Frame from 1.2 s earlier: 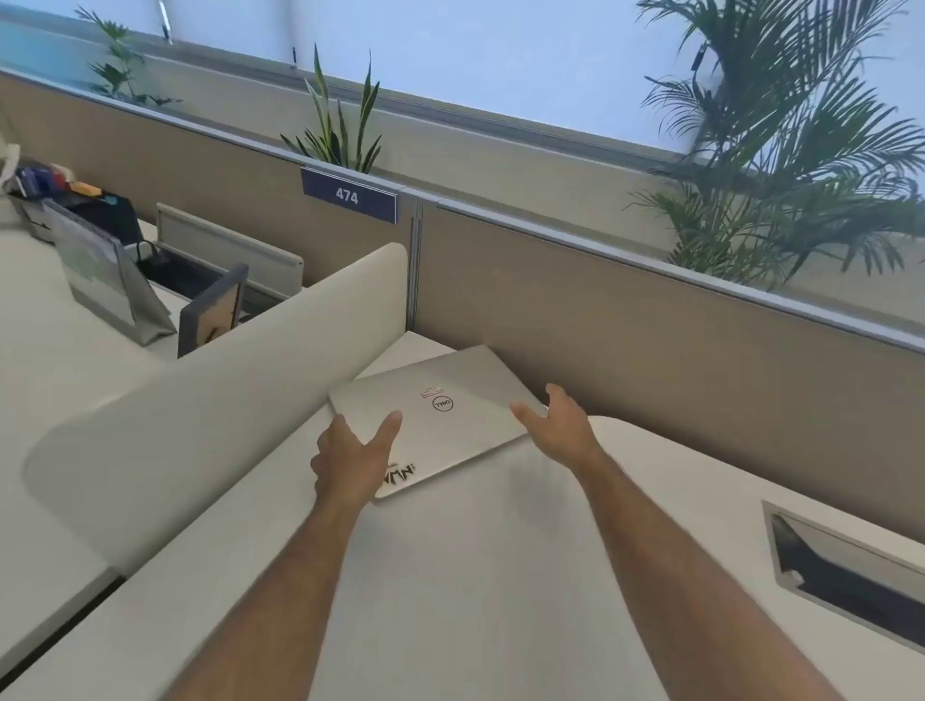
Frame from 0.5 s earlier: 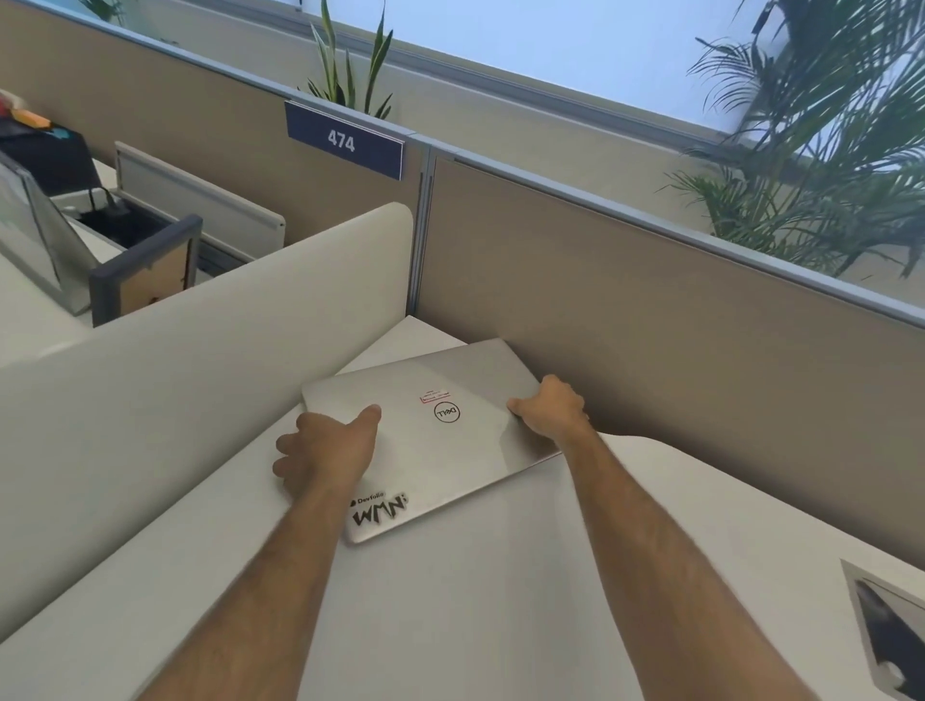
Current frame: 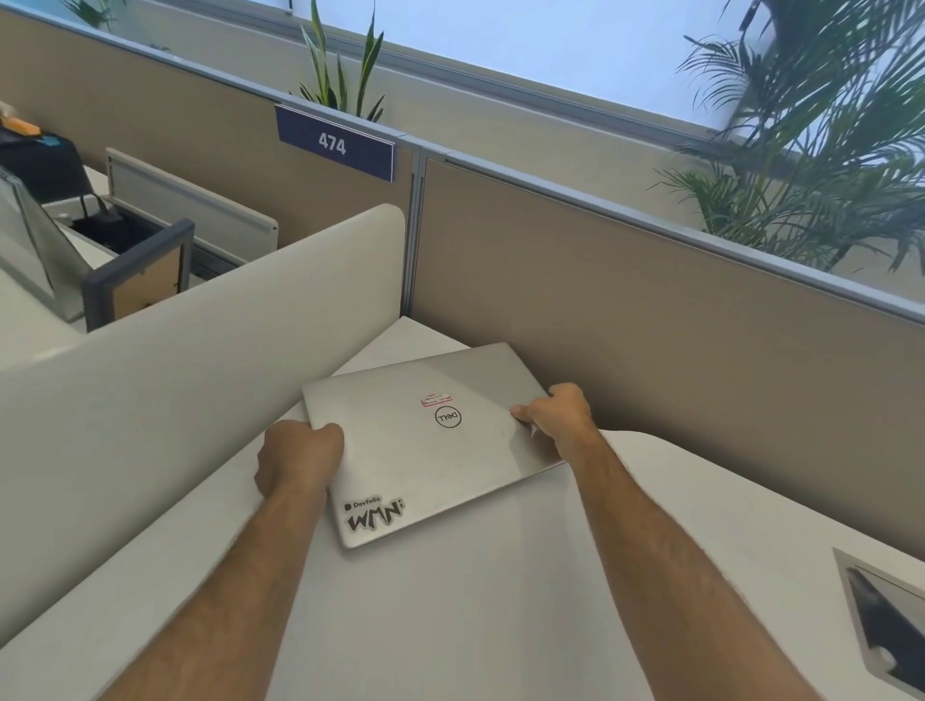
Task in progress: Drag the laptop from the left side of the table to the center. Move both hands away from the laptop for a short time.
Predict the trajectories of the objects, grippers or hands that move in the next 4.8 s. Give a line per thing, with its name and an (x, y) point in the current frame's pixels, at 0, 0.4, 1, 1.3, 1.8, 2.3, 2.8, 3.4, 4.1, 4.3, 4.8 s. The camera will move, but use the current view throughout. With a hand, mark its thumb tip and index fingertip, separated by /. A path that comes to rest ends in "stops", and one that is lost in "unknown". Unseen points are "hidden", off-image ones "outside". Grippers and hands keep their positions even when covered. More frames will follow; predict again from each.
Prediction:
silver Dell laptop: (439, 428) (470, 467) (576, 614) outside outside outside outside outside outside stops
left hand: (329, 442)/(332, 452) (351, 479)/(355, 487) (419, 606)/(418, 618) outside outside outside outside outside outside outside outside
right hand: (513, 415)/(535, 414) (548, 457)/(568, 455) (691, 604)/(724, 608) outside outside outside outside outside outside outside outside

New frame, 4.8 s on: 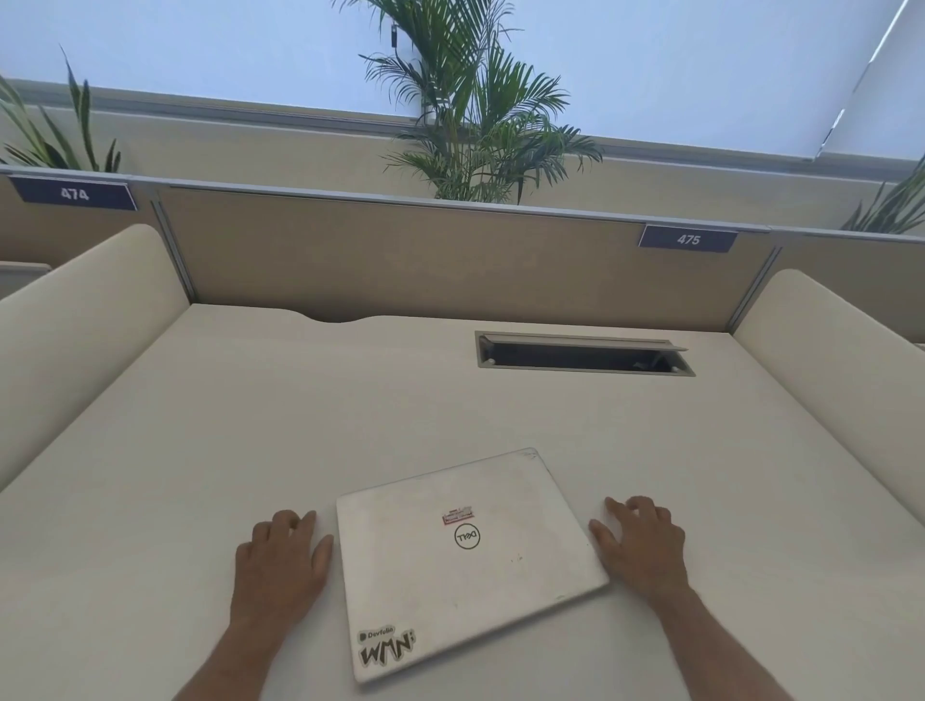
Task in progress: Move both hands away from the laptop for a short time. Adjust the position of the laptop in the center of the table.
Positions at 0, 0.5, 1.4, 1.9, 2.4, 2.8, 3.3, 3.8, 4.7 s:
silver Dell laptop: (460, 548) (461, 548) (461, 543) (463, 539) (462, 537) (464, 525) (463, 485) (460, 466) (460, 464)
left hand: (326, 555)/(309, 559) (364, 513)/(342, 542) (355, 527)/(349, 526) (355, 504)/(355, 506) (358, 502)/(357, 504) (357, 491)/(358, 493) (366, 455)/(366, 458) (367, 438)/(367, 442) (399, 428)/(372, 416)
right hand: (596, 523)/(608, 504) (530, 492)/(558, 500) (524, 513)/(562, 499) (527, 521)/(570, 519) (526, 522)/(571, 517) (527, 509)/(568, 506) (521, 474)/(560, 473) (515, 455)/(552, 455) (509, 441)/(550, 424)

